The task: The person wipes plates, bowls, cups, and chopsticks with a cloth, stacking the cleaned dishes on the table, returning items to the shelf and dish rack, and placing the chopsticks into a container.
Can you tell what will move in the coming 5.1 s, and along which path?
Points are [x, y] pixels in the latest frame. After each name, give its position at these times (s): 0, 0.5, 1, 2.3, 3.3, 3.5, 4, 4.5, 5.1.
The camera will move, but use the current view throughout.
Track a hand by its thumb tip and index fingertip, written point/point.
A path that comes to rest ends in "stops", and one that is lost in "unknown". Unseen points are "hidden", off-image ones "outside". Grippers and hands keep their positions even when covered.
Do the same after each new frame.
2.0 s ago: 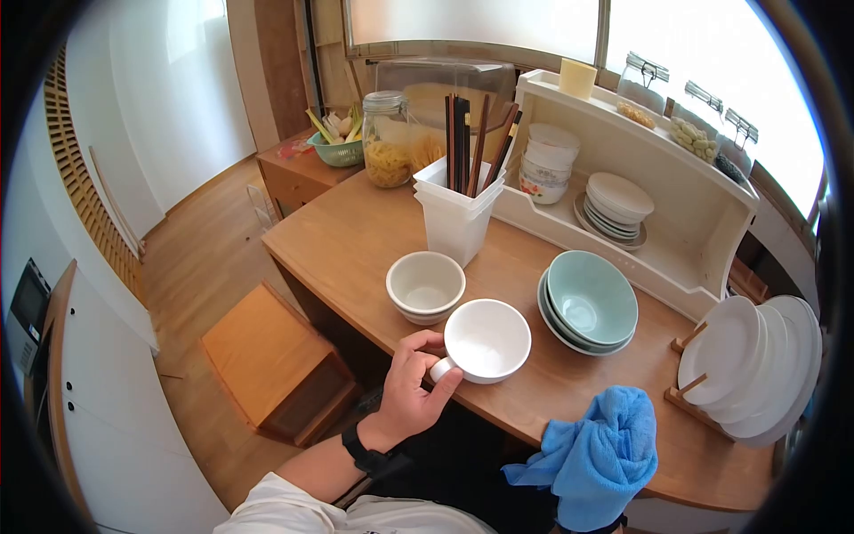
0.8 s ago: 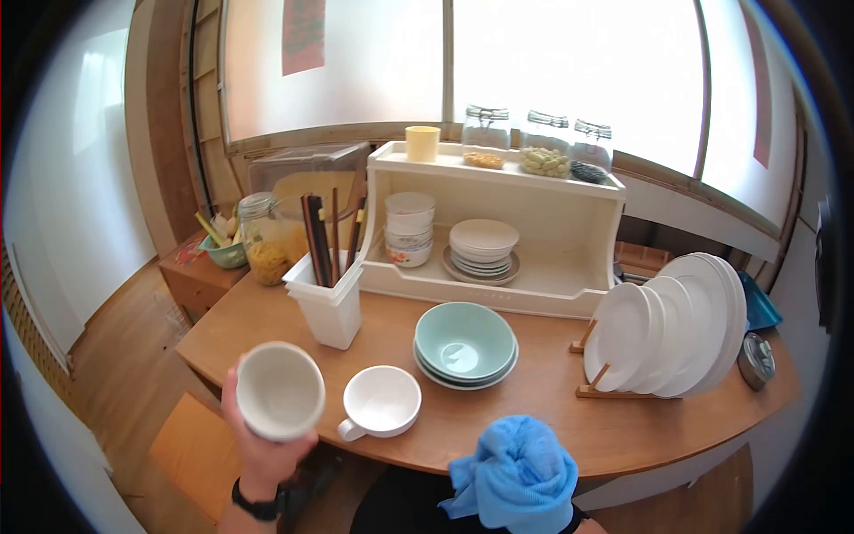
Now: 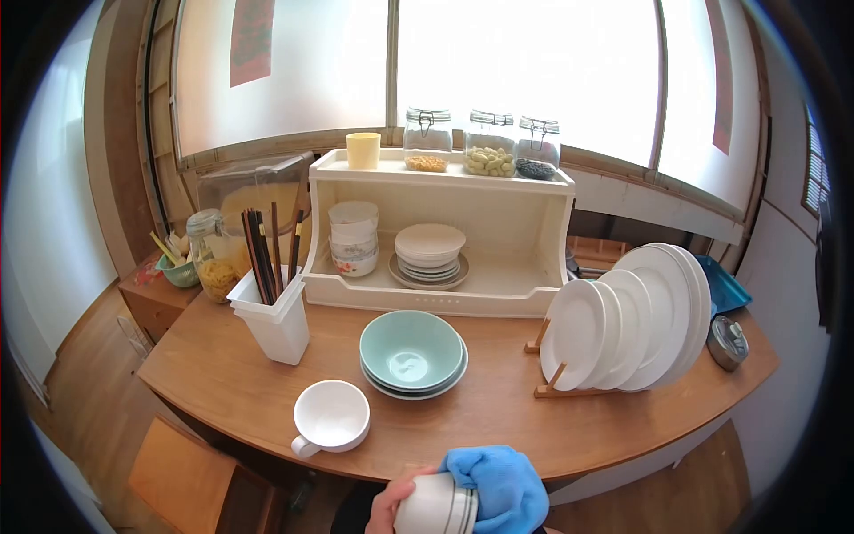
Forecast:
small cream striped bowl: [435, 506] [456, 514] [432, 510] [438, 504] [484, 509] [466, 522] [471, 520] [395, 415] [416, 338]
blue cloth: [502, 489] [517, 509] [492, 516] [508, 489] [423, 503] [504, 492] [511, 490] [500, 500] [546, 471]
left hand: outside/[410, 481] [439, 532]/[432, 489] outside/[419, 474] outside/[417, 471] outside outside outside [363, 388]/[382, 355] [400, 321]/[405, 319]
right hand: [446, 519]/[459, 473] outside/[449, 519] outside/[407, 508] [432, 515]/[433, 477] [438, 501]/[441, 466] [434, 497]/[434, 462] [442, 511]/[448, 477] [463, 512]/[468, 484] [506, 473]/[530, 471]

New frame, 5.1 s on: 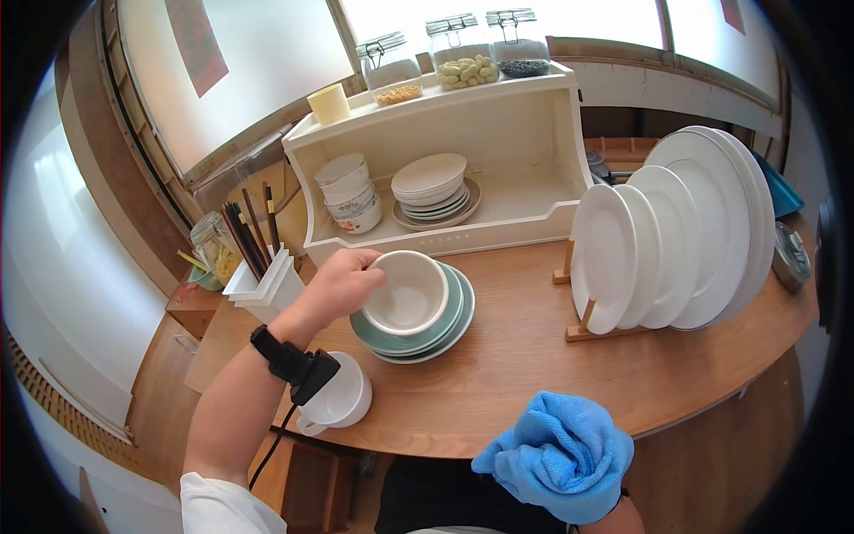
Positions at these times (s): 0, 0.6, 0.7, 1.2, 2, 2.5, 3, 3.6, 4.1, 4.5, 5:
white cup with handle: [340, 396] [340, 396] [340, 396] [340, 396] [357, 277] [415, 277] [414, 283] [406, 283] [412, 277] [411, 274] [404, 269]
small cream striped bowl: [404, 292] [410, 300] [411, 299] [411, 315] [411, 315] [411, 315] [411, 315] [411, 315] [408, 324] [410, 317] [422, 309]
blue cloth: [560, 454] [559, 458] [557, 458] [539, 456] [541, 464] [559, 461] [553, 463] [511, 442] [469, 405] [485, 389] [507, 385]
left hand: [382, 276]/[393, 272] [390, 292]/[389, 274] [392, 290]/[389, 270] [347, 368]/[331, 321] [368, 318]/[338, 232] [431, 311]/[411, 238] [420, 309]/[422, 239] [353, 316]/[374, 310] [373, 301]/[393, 304] [373, 294]/[396, 295] [377, 286]/[399, 284]
right hand: [509, 456]/[539, 453] [502, 459]/[527, 458] [499, 463]/[520, 462] [494, 467]/[498, 454] [489, 461]/[504, 462] [511, 459]/[509, 458] [504, 458]/[508, 463] [474, 428]/[488, 434] [432, 386]/[438, 383] [455, 367]/[454, 359] [478, 368]/[480, 359]

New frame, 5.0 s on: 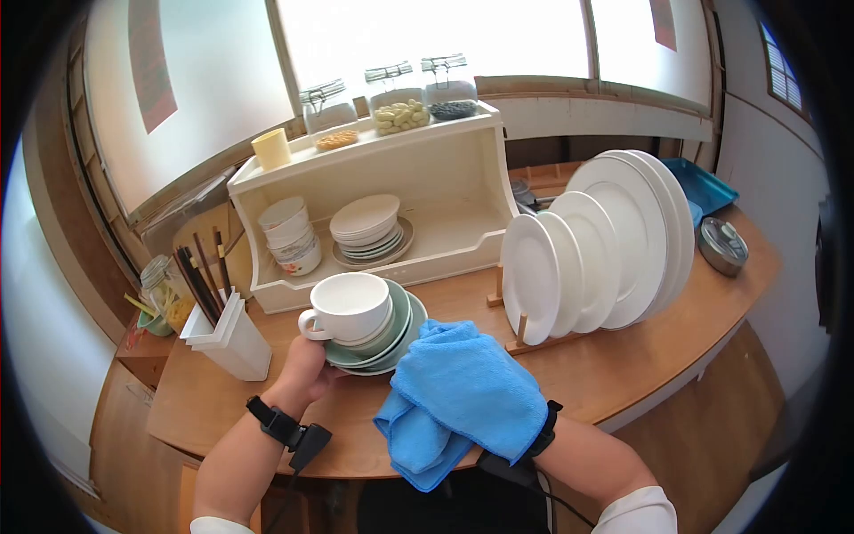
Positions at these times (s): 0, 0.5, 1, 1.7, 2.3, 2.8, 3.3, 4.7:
white cup with handle: [350, 306] [360, 291] [393, 200] [444, 188] [450, 191] stops
small cream striped bowl: [370, 340] [382, 324] [413, 224] [457, 210] [461, 211] [459, 211] stops
stack of teal bowls: [380, 352] [393, 338] [425, 240] [463, 222] [468, 222] [465, 220] stops
blue cloth: [456, 396] [468, 384] [482, 384] [502, 356] [492, 342] [481, 319] [443, 352] [641, 453]
left hand: [326, 323]/[345, 320] [341, 305]/[356, 302] [379, 222]/[395, 223] [434, 204]/[444, 207] [438, 211]/[446, 208] [431, 200]/[440, 200] [428, 298]/[428, 282] [672, 282]/[690, 242]
right hand: [428, 385]/[428, 377] [438, 385]/[432, 368] [434, 385]/[440, 379] [479, 378]/[487, 367] [453, 343]/[450, 319] [428, 335]/[428, 295] [415, 350]/[416, 359] [625, 448]/[638, 442]

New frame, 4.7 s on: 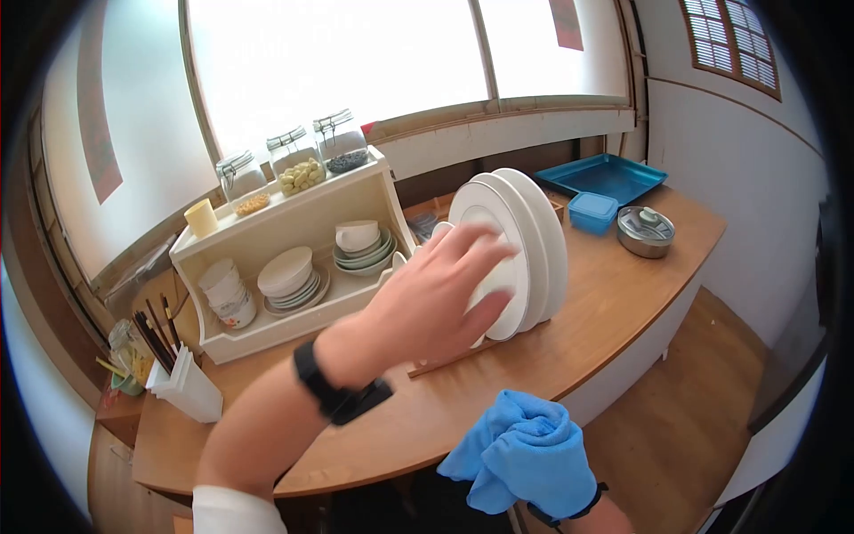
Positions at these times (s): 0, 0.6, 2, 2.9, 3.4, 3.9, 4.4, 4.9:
blue cloth: [523, 454] [580, 455] [564, 475] [443, 468] [288, 446] [255, 434] [305, 416] hidden
large white plate: [554, 240] [529, 195] [592, 257] [316, 390] [260, 372] [242, 360] [207, 398] [233, 407]
left hand: [497, 294]/[512, 253] [551, 268]/[550, 268] [573, 229]/[599, 236] [267, 442]/[271, 410] [213, 401]/[245, 380] [203, 412]/[239, 390] [172, 453]/[199, 418] [225, 492]/[213, 455]
right hand: [501, 450]/[519, 444] [554, 454]/[564, 452] [536, 469]/[549, 469] [393, 458]/[398, 452] [271, 433]/[276, 413] [246, 420]/[237, 397] [293, 397]/[288, 382] unknown

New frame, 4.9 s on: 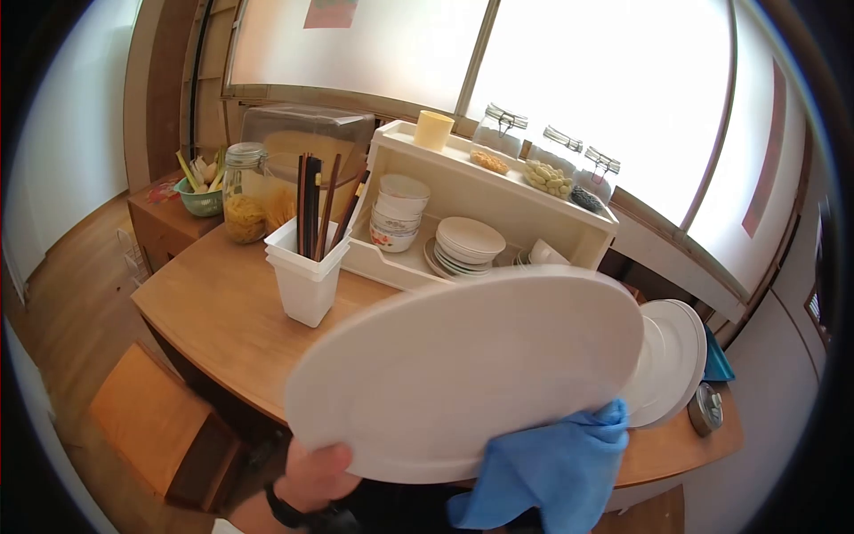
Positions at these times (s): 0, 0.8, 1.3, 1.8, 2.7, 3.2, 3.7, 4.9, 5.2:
blue cloth: hidden hidden hidden hidden hidden hidden [509, 431] [483, 430] [483, 430]
large white plate: [463, 374] [494, 366] [492, 349] [485, 392] [463, 353] [380, 301] [394, 329] [537, 372] [636, 399]
left hand: [354, 456]/[353, 397] [378, 425]/[398, 372] [360, 421]/[403, 379] [367, 429]/[392, 382] [348, 394]/[379, 357] [279, 372]/[310, 330] [296, 375]/[328, 341] [431, 400]/[460, 371] [499, 492]/[525, 437]

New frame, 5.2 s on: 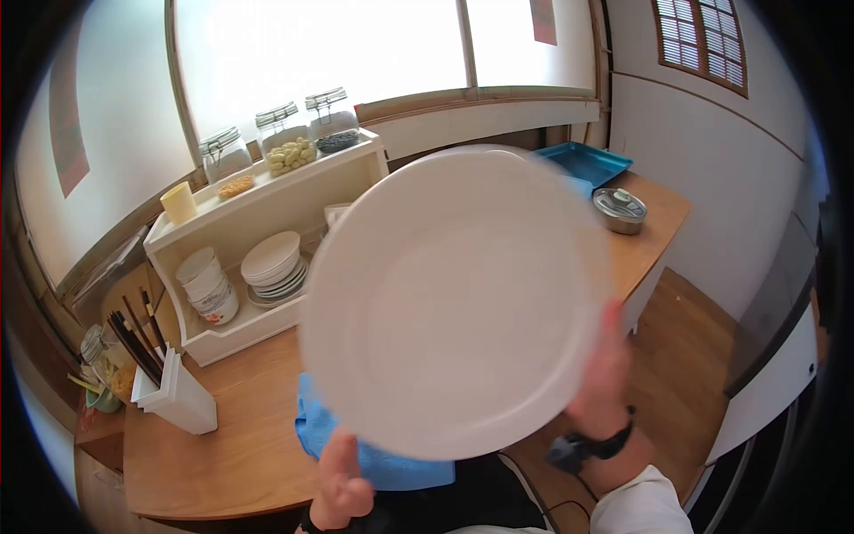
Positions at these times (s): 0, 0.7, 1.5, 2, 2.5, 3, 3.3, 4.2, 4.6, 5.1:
blue cloth: [380, 461] [380, 461] [380, 461] [380, 461] [380, 461] [398, 421] [506, 429] [528, 457] [522, 460] [508, 471]
large white plate: [456, 303] [654, 186] [563, 188] [551, 184] [549, 195] [573, 209] [573, 209] [573, 209] [573, 209] hidden
large white plate: [546, 208] [546, 208] [546, 208] [546, 208] [546, 208] [546, 208] [546, 208] [546, 208] [556, 253] [590, 265]
left hand: [375, 484]/[364, 420] [417, 444]/[414, 426] [412, 437]/[411, 419] [416, 438]/[414, 419] [412, 440]/[408, 421] [388, 423]/[387, 409] [503, 435]/[509, 406] [549, 220]/[544, 219] [537, 212]/[537, 210] [565, 221]/[563, 223]
right hand: [615, 298]/[570, 283] [702, 181]/[681, 177] [588, 171]/[574, 173] [570, 174]/[557, 173] [558, 182]/[544, 184] [593, 269]/[595, 243] [480, 481]/[477, 410] [531, 453]/[523, 440] [524, 457]/[516, 449] [512, 465]/[502, 455]

